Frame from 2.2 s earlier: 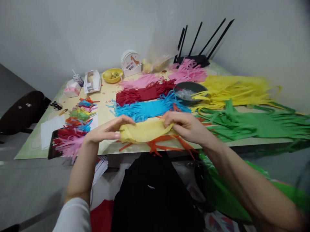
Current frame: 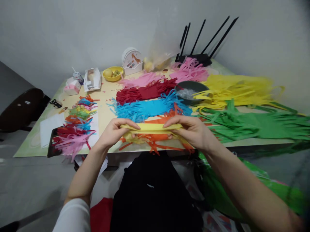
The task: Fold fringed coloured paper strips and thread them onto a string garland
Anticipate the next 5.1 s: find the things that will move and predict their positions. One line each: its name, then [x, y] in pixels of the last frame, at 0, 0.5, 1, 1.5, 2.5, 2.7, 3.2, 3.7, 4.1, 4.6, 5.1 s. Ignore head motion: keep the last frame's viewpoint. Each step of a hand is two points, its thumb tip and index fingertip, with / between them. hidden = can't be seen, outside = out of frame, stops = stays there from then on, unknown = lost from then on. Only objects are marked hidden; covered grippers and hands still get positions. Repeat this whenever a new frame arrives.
yellow fringed paper strip: [151, 128] [152, 129] [151, 129] [152, 129] [153, 131] [153, 132] [159, 159] [161, 159] [175, 154] [161, 143] [160, 150]
left hand: [130, 131]/[139, 129] [138, 133]/[142, 132] [141, 129]/[138, 130] [137, 130]/[140, 132] [140, 132]/[142, 132] [138, 134]/[142, 136] [153, 157]/[153, 160] [156, 160]/[165, 158] [168, 152]/[175, 144] [152, 143]/[157, 141] unknown
right hand: [167, 128]/[164, 129] [163, 130]/[165, 130] [163, 131]/[165, 132] [168, 129]/[167, 131] [165, 133]/[162, 134] [166, 133]/[164, 134] [177, 169]/[166, 167] [164, 163]/[164, 171] [174, 152]/[171, 157] [182, 96]/[178, 99] [183, 91]/[184, 92]

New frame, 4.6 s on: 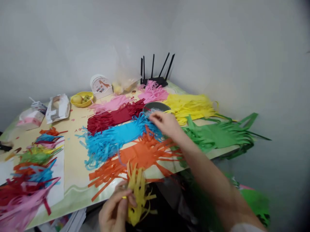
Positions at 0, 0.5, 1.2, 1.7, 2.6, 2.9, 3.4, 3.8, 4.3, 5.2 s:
yellow fringed paper strip: [136, 195] [135, 207] [135, 226] outside outside outside outside [110, 224] [110, 225] [106, 218]
right hand: [150, 126]/[147, 127] [152, 115]/[153, 115] [147, 133]/[146, 132] [134, 166]/[136, 162] [136, 175]/[138, 172] [135, 181]/[136, 179] [130, 187]/[133, 188] [121, 201]/[124, 201] [120, 200]/[123, 203] [120, 198]/[120, 196]

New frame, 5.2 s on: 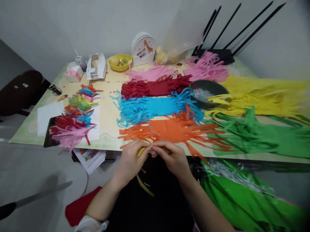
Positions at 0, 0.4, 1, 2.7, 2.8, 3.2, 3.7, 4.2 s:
yellow fringed paper strip: [142, 155] [142, 156] [145, 161] [67, 126] stops
left hand: [150, 148]/[150, 149] [149, 146]/[150, 147] [154, 149]/[152, 147] [124, 145]/[133, 142] [153, 149]/[165, 147] [207, 164]/[212, 151] [204, 148]/[205, 138] [194, 145]/[194, 131]

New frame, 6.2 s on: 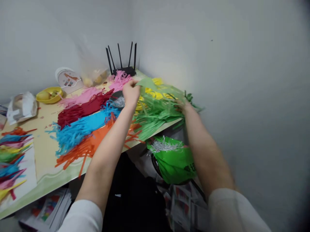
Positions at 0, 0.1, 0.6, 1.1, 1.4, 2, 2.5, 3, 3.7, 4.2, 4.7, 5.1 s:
green fringed paper strip: [155, 88] [145, 87] [103, 114] [86, 148] [89, 151] [87, 151] [93, 153] stops
left hand: [139, 86]/[141, 84] [126, 85]/[128, 84] [70, 134]/[75, 129] [46, 169]/[52, 167] [45, 174]/[52, 160] [38, 186]/[52, 168] [59, 172]/[57, 178] [60, 168]/[61, 173] [58, 168]/[56, 173] [48, 173]/[54, 173] [57, 168]/[54, 169] [58, 169]/[59, 170]
right hand: [169, 101]/[170, 99] [170, 101]/[172, 99] [133, 126]/[130, 113] [78, 153]/[75, 154] [86, 155]/[69, 158] [90, 152]/[73, 162] [79, 162]/[75, 150] [73, 161]/[86, 160] [75, 159]/[84, 156] [90, 155]/[86, 159] [83, 157]/[85, 160] [85, 157]/[86, 157]

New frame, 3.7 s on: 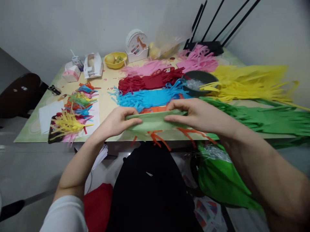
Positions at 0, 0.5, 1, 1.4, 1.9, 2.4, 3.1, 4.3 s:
green fringed paper strip: [153, 121] [153, 120] [152, 119] [152, 121] [152, 121] [153, 125] [152, 125] [146, 126]
left hand: [142, 121]/[135, 125] [131, 121]/[136, 124] [138, 120]/[133, 121] [139, 122]/[137, 123] [137, 123]/[139, 124] [140, 124]/[139, 126] [137, 128]/[138, 130] [140, 124]/[146, 119]
right hand: [163, 119]/[169, 120] [174, 121]/[170, 124] [167, 121]/[168, 124] [167, 121]/[167, 122] [168, 122]/[165, 123] [166, 125]/[164, 124] [167, 127]/[163, 129] [149, 124]/[144, 127]

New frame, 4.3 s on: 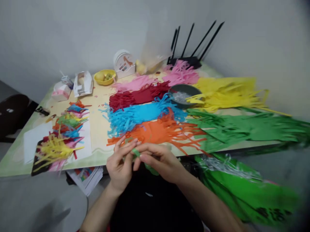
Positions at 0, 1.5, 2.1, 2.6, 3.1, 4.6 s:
green fringed paper strip: [139, 155] [136, 161] [128, 172] [129, 175] [132, 171] [67, 162]
left hand: [133, 151]/[138, 145] [140, 149]/[141, 149] [137, 157]/[138, 156] [136, 158]/[135, 159] [141, 158]/[139, 158] [103, 159]/[103, 153]
right hand: [140, 155]/[136, 157] [143, 150]/[143, 149] [138, 156]/[139, 154] [136, 158]/[137, 156] [142, 154]/[143, 156] [223, 123]/[219, 125]

